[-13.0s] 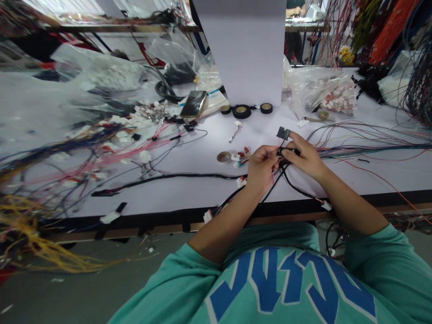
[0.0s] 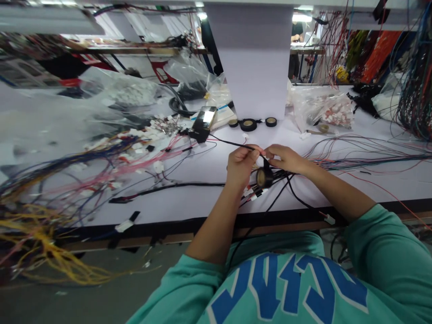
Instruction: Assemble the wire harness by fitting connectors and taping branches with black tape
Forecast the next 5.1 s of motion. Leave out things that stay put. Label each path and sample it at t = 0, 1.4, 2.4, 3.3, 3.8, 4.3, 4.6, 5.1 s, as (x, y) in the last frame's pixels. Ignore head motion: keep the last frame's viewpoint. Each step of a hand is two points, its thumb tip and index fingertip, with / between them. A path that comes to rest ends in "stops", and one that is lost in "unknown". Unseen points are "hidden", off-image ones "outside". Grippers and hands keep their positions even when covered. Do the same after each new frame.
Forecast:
black tape roll: (264, 176) (277, 172) (277, 171) (281, 159) (269, 176) (271, 176) (269, 175) (278, 177)
left hand: (261, 150)/(261, 155) (270, 157)/(269, 161) (275, 154)/(273, 158) (274, 158)/(278, 165) (274, 155)/(277, 159) (273, 148)/(274, 147) (280, 161)/(272, 167) (276, 163)/(273, 167)
right hand: (268, 160)/(262, 160) (276, 188)/(270, 186) (285, 181)/(274, 184) (283, 163)/(276, 165) (278, 169)/(277, 169) (276, 173)/(273, 172) (276, 172)/(276, 169) (284, 182)/(274, 186)

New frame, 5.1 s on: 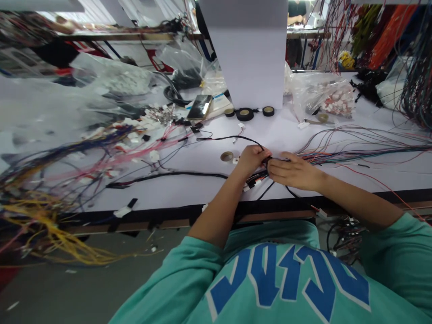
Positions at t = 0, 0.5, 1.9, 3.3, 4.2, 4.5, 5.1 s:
black tape roll: (273, 167) (284, 149) (274, 169) (270, 170) (272, 171) (292, 163) (287, 156)
left hand: (272, 153)/(269, 157) (271, 157)/(276, 162) (277, 157)/(270, 151) (281, 162)/(281, 162) (283, 160)/(281, 165) (283, 162)/(281, 165) (288, 166)/(285, 167)
right hand: (279, 172)/(269, 176) (283, 157)/(276, 153) (274, 181)/(267, 181) (278, 160)/(277, 164) (270, 186)/(261, 184) (282, 174)/(281, 164) (291, 164)/(282, 159)

